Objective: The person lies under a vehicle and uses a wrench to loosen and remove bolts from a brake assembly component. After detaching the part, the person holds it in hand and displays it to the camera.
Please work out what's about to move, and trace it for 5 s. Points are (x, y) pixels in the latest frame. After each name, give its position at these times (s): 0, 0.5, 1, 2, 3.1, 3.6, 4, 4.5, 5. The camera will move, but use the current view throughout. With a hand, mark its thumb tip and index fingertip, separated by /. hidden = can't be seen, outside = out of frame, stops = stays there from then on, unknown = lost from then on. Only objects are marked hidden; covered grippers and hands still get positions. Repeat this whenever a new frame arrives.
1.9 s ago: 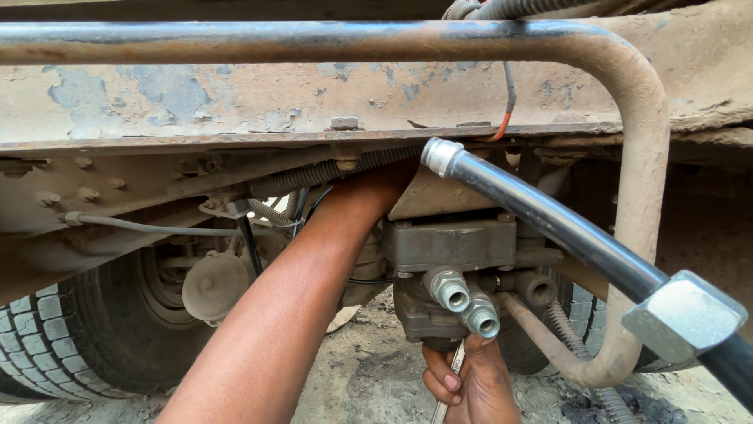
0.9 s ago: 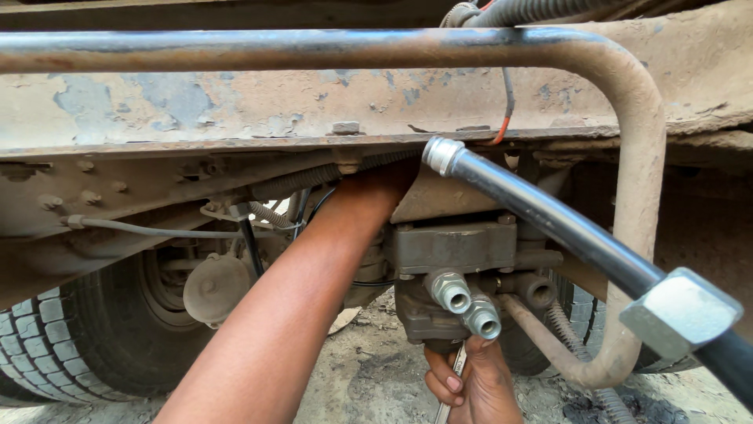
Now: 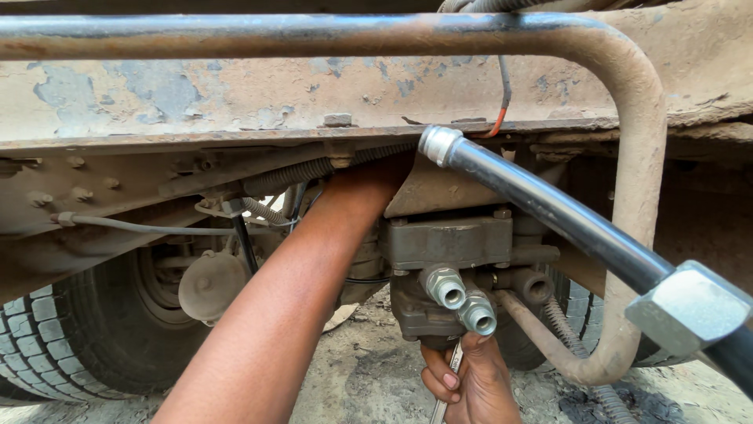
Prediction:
silver offset ring wrench: (449, 379) (450, 376) (450, 376) (443, 393) (447, 402) (450, 382) (466, 382) (336, 413) (244, 264)
left hand: (396, 151)/(401, 145) (389, 152)/(394, 145) (382, 154)/(388, 149) (290, 254)/(310, 239) (308, 285)/(324, 269) (304, 265)/(319, 253) (314, 283)/(325, 265) (280, 248)/(300, 240) (260, 247)/(285, 228)
right hand: (481, 326)/(450, 306) (480, 323)/(448, 303) (478, 321)/(447, 303) (481, 331)/(448, 309) (477, 340)/(436, 322) (468, 343)/(453, 336) (480, 353)/(457, 352) (385, 415)/(373, 398) (482, 389)/(462, 354)

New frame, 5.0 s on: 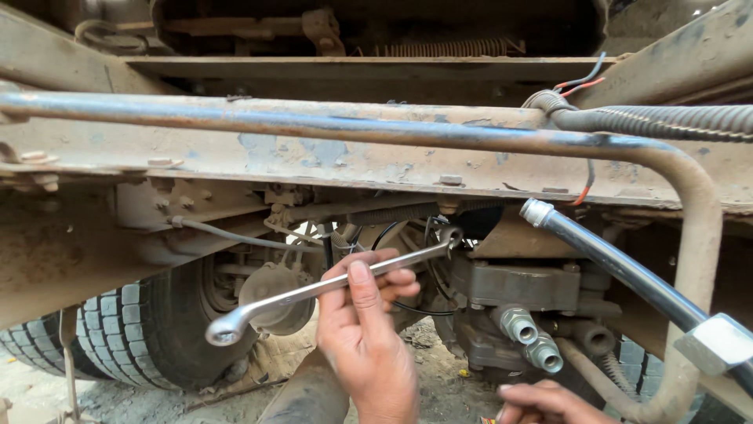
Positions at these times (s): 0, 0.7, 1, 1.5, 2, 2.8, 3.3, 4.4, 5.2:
silver offset ring wrench: (341, 281) (363, 237) (365, 232) (365, 221) (397, 258) (367, 219) (365, 224) (418, 255) (364, 217)
left hand: (358, 269)/(375, 256) (378, 216)/(404, 229) (361, 214)/(391, 221) (384, 208)/(404, 238) (456, 230)/(463, 236) (368, 207)/(402, 231) (388, 198)/(414, 220) (467, 229)/(462, 233) (368, 204)/(396, 222)
right hand: outside/(508, 398) (529, 402)/(520, 387) (512, 386)/(512, 393) (516, 370)/(519, 353) (506, 368)/(517, 337) (506, 357)/(494, 329) (508, 362)/(496, 331) (504, 363)/(515, 325) (504, 360)/(492, 333)

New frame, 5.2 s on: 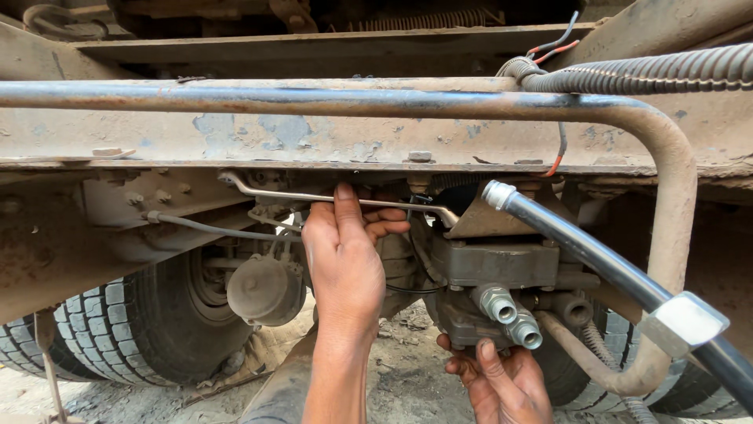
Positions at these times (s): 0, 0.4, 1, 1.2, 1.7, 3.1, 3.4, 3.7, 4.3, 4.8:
silver offset ring wrench: (339, 200) (331, 212) (326, 213) (331, 207) (310, 216) (342, 210) (335, 201) (332, 210) (333, 208) (368, 241)
left hand: (342, 187)/(373, 205) (385, 198)/(403, 212) (338, 204)/(375, 214) (337, 180)/(372, 196) (327, 200)/(353, 202) (349, 200)/(375, 213) (343, 191)/(375, 201) (338, 192)/(371, 208) (340, 195)/(369, 208) (407, 180)/(418, 198)

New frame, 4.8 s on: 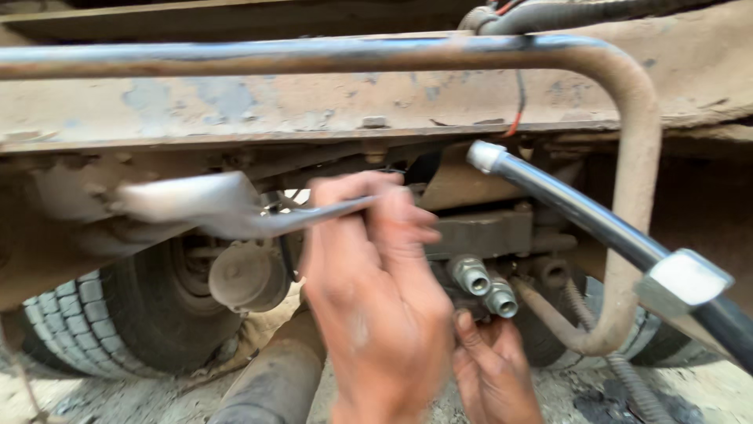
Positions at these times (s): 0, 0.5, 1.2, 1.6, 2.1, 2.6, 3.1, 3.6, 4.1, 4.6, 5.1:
silver offset ring wrench: (318, 213) (280, 193) (266, 200) (278, 177) (298, 187) (328, 205) (305, 186) (252, 198) (300, 191) (274, 195) (283, 192)
left hand: (354, 143)/(372, 165) (296, 177)/(333, 180) (331, 183)/(351, 187) (301, 166)/(335, 174) (292, 182)/(324, 183) (388, 152)/(390, 162) (296, 173)/(329, 179) (280, 188)/(308, 180) (293, 183)/(325, 192) (309, 116)/(357, 142) (289, 190)/(320, 193)
right hand: (464, 311)/(467, 284) (461, 305)/(454, 278) (463, 312)/(459, 280) (459, 306)/(453, 280) (460, 306)/(452, 282) (461, 311)/(462, 281) (461, 307)/(451, 283) stops

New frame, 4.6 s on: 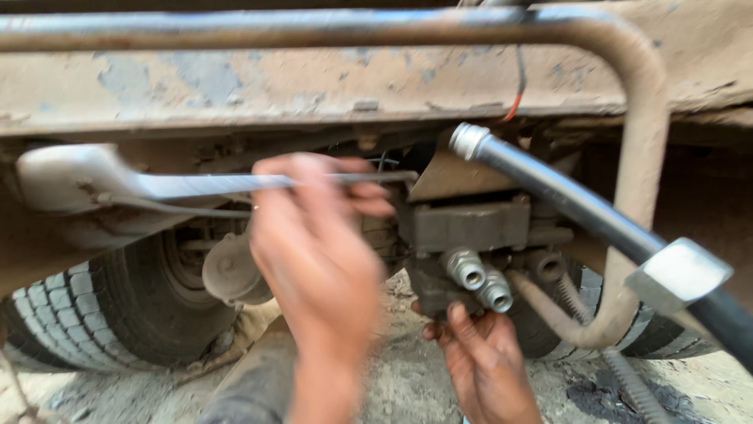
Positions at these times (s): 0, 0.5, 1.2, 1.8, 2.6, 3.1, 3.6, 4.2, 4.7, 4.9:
silver offset ring wrench: (259, 183) (273, 181) (282, 182) (273, 170) (234, 209) (275, 177) (293, 184) (233, 206) (279, 191) (280, 177)
left hand: (295, 97)/(348, 127) (279, 180)/(311, 183) (346, 166)/(359, 170) (342, 145)/(351, 155) (290, 151)/(301, 151) (276, 162)/(317, 171) (282, 154)/(320, 164) (277, 167)/(301, 167) (270, 179)/(304, 184) (280, 164)/(314, 176)
right hand: (455, 305)/(448, 277) (455, 301)/(450, 276) (453, 302)/(455, 279) (440, 304)/(452, 279) (435, 301)/(443, 283) (442, 299)/(446, 275) (449, 298)/(449, 278) stops

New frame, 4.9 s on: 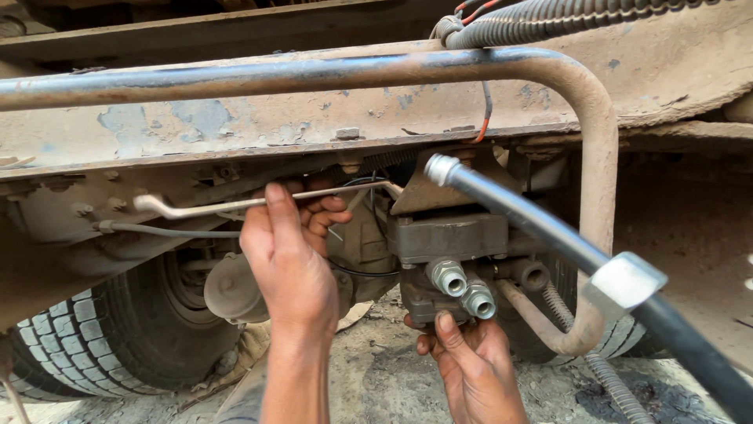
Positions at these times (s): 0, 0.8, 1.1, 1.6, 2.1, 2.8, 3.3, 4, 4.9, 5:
silver offset ring wrench: (273, 200) (258, 204) (256, 207) (241, 213) (259, 207) (287, 206) (273, 204) (258, 212) (254, 206) (304, 239)
left hand: (273, 188)/(306, 197) (275, 199)/(312, 208) (273, 155)/(319, 173) (264, 193)/(300, 198) (268, 173)/(310, 181) (274, 196)/(301, 197) (268, 183)/(305, 190) (271, 197)/(302, 192) (272, 170)/(311, 186) (351, 190)/(358, 193)

